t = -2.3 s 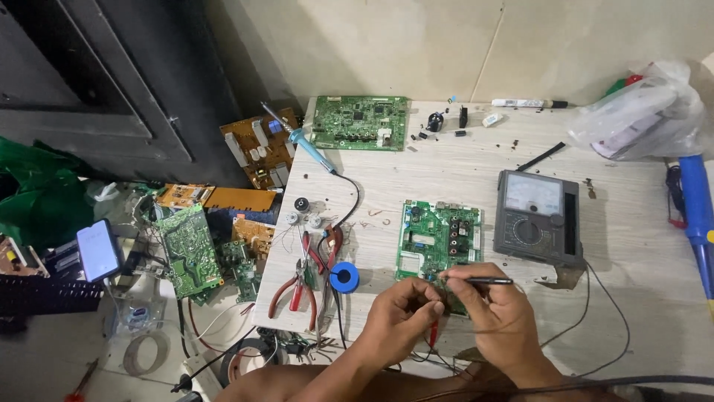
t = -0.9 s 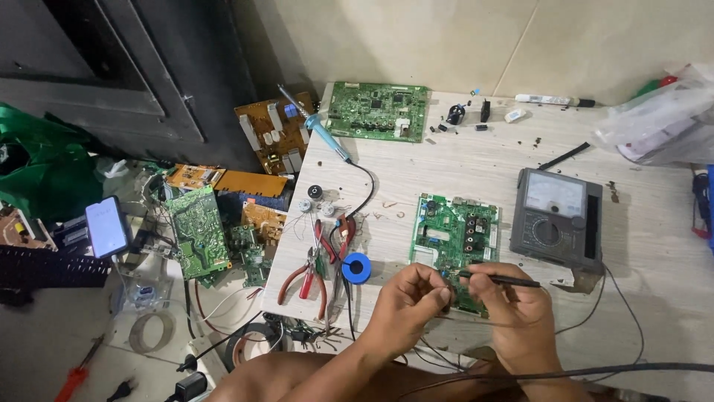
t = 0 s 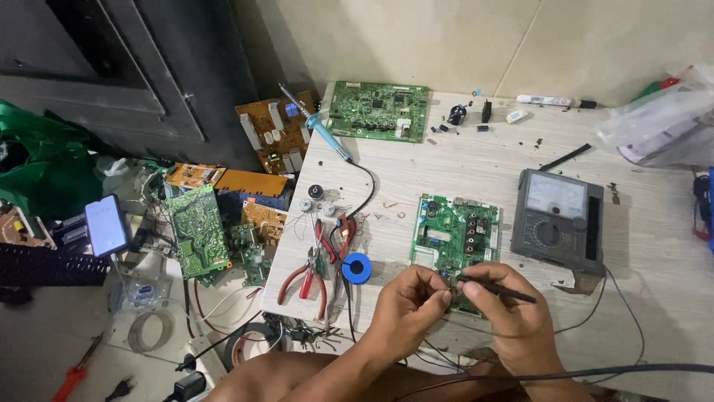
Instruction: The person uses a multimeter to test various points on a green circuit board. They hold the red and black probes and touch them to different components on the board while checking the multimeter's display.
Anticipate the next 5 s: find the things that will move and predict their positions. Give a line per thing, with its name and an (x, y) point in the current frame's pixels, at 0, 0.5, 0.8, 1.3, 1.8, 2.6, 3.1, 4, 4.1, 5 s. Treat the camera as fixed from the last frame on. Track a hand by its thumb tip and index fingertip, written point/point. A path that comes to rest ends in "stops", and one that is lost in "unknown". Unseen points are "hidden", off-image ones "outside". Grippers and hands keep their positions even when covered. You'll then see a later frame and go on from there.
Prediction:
red multimeter probe: hidden hidden hidden (429, 308) (430, 313) (425, 315) (425, 325) (413, 317) (412, 313) (420, 287)
black multimeter probe: (502, 290) (499, 291) (499, 290) (499, 273) (499, 279) (520, 277) (490, 288) (503, 277) (498, 278) (484, 278)
left hand: (447, 292)/(443, 293) (447, 293)/(442, 294) (448, 292)/(443, 293) (426, 273)/(426, 277) (435, 275)/(437, 282) (431, 277)/(425, 289) (437, 288)/(438, 300) (430, 283)/(431, 281) (425, 282)/(431, 278) (432, 293)/(428, 282)
right hand: (471, 285)/(466, 273) (468, 286)/(463, 278) (468, 284)/(462, 276) (469, 273)/(468, 266) (467, 276)/(461, 272) (489, 278)/(481, 271) (462, 290)/(457, 292) (472, 276)/(466, 276) (467, 279)/(461, 279) (457, 279)/(452, 279)

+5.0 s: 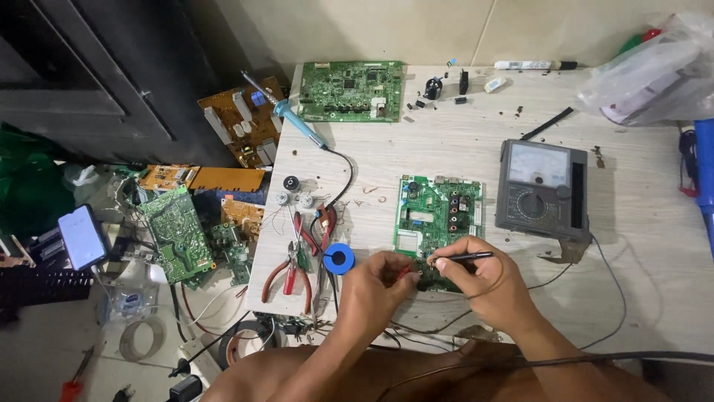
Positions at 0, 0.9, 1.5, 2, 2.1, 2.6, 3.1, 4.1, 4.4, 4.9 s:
black multimeter probe: (466, 257) (480, 253) (478, 257) (469, 258) (461, 258) (456, 259) (456, 260) (488, 257) (489, 257) (462, 256)
left hand: (416, 278)/(411, 266) (406, 269)/(404, 265) (410, 270)/(406, 269) (409, 267)/(409, 274) (409, 268)/(411, 274) (403, 268)/(410, 272) (408, 266)/(414, 272) (418, 267)/(414, 272) (418, 266)/(412, 276) (409, 266)/(414, 274)
right hand: (439, 261)/(434, 261) (449, 254)/(441, 253) (447, 259)/(440, 257) (441, 261)/(438, 258) (436, 262)/(433, 257) (436, 265)/(431, 260) (435, 267)/(430, 262) (458, 263)/(449, 257) (459, 263)/(451, 259) (438, 261)/(433, 260)

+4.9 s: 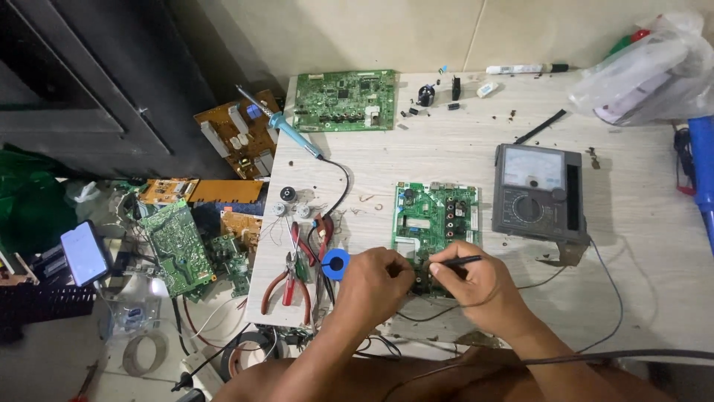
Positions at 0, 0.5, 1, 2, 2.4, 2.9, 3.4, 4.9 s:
black multimeter probe: (459, 261) (469, 253) (468, 250) (448, 251) (438, 251) (449, 253) (446, 254) hidden
left hand: (405, 273)/(411, 281) (419, 272)/(416, 278) (413, 274)/(412, 275) (403, 257)/(399, 260) (402, 258)/(395, 262) (412, 267)/(414, 266) (418, 277)/(414, 263) (421, 313)/(430, 326)
right hand: (435, 267)/(430, 266) (438, 261)/(437, 259) (442, 260)/(439, 255) (437, 265)/(427, 259) (428, 260)/(422, 259) (438, 261)/(430, 261) (439, 262)/(433, 263) (555, 312)/(497, 298)

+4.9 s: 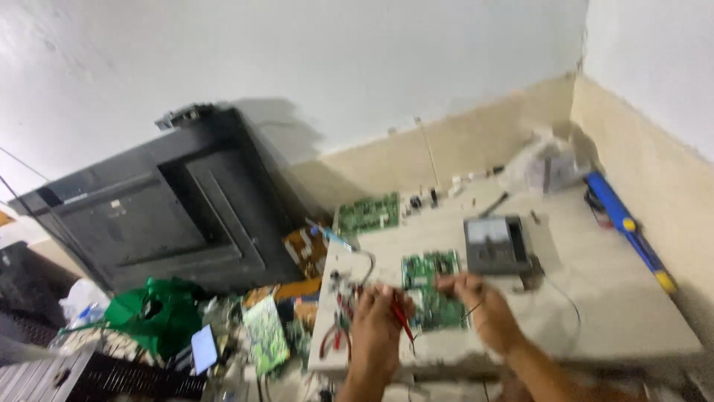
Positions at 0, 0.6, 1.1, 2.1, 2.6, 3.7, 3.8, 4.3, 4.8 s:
red multimeter probe: (403, 320) (414, 321) (414, 330) (404, 304) hidden (389, 288) (393, 289) (378, 297) (388, 304)
black multimeter probe: hidden (435, 288) (437, 302) (466, 287) (466, 282) (427, 272) (445, 274) (448, 298) (444, 291)
small black component with wire leads: hidden hidden (418, 309) hidden hidden hidden hidden (378, 287) (378, 287)
left hand: (385, 287)/(390, 293) (406, 287)/(404, 293) (410, 299)/(406, 299) (417, 296)/(415, 292) (392, 289)/(392, 290) (382, 291)/(377, 263) (391, 282)/(383, 265) (393, 287)/(403, 285) (405, 296)/(404, 287)
right hand: (460, 282)/(437, 287) (442, 271)/(429, 289) (421, 302)/(416, 297) (437, 291)/(446, 290) (444, 272)/(441, 278) (439, 258)/(429, 269) (449, 271)/(449, 275) (425, 297)/(426, 299) (424, 283)/(421, 285)

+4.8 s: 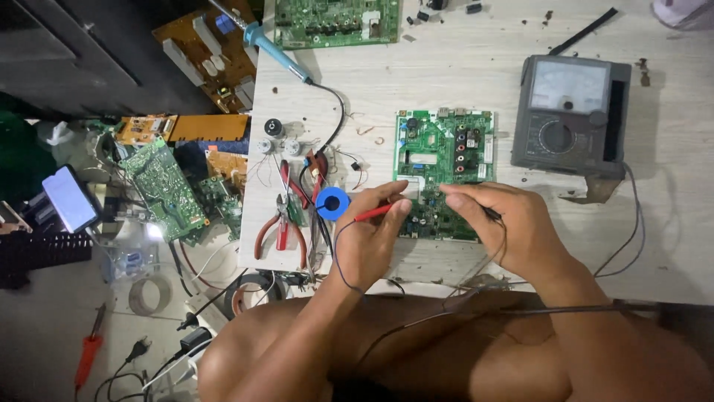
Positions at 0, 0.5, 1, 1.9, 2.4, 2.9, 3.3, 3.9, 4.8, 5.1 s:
red multimeter probe: (376, 211) (379, 215) (383, 215) (386, 212) (385, 212) (384, 212) (384, 212) (382, 204) (378, 209) (350, 207)
black multimeter probe: (486, 211) (478, 215) (470, 216) (586, 139) (578, 138) (579, 137) (542, 171) (480, 228) (472, 219) (462, 225)
left hand: (410, 203)/(407, 182) (414, 217)/(411, 209) (413, 215)/(412, 204) (411, 211)/(413, 207) (411, 211)/(414, 205) (409, 210)/(412, 206) (410, 209)/(413, 206) (413, 203)/(413, 189) (419, 205)/(407, 196) (398, 200)/(380, 197)
right hand: (453, 191)/(441, 186) (448, 219)/(449, 211) (443, 218)/(442, 209) (556, 135)/(575, 119) (553, 139)/(567, 122) (561, 131)/(557, 127) (689, 95)/(685, 99) (457, 222)/(454, 205) (461, 219)/(446, 205) (463, 209)/(459, 178)

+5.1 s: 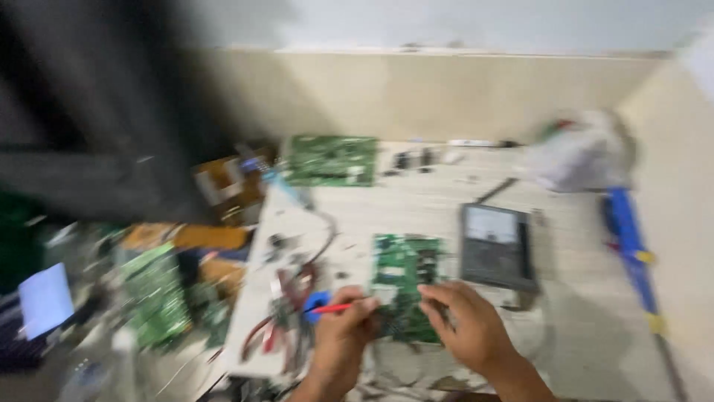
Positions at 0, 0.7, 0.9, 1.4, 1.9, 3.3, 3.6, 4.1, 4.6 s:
red multimeter probe: (334, 308) (341, 311) (342, 311) (340, 308) (307, 317) (325, 351) (320, 338) (356, 312) (354, 286)
black multimeter probe: (427, 332) (401, 345) (401, 345) (406, 342) (377, 337) (408, 351) (397, 341) (428, 344) (477, 303)
left hand: (373, 303)/(358, 301) (377, 305)/(364, 305) (380, 305)/(366, 304) (378, 305)/(363, 308) (349, 311)/(333, 309) (370, 327)/(357, 338) (363, 317)/(353, 322) (395, 301)/(382, 310) (376, 277)/(385, 269)
right hand: (423, 311)/(418, 286) (515, 246)/(515, 242) (511, 244)/(513, 243) (508, 245)/(513, 244) (596, 281)/(598, 279) outside outside (406, 345)/(399, 318) (452, 300)/(449, 296)

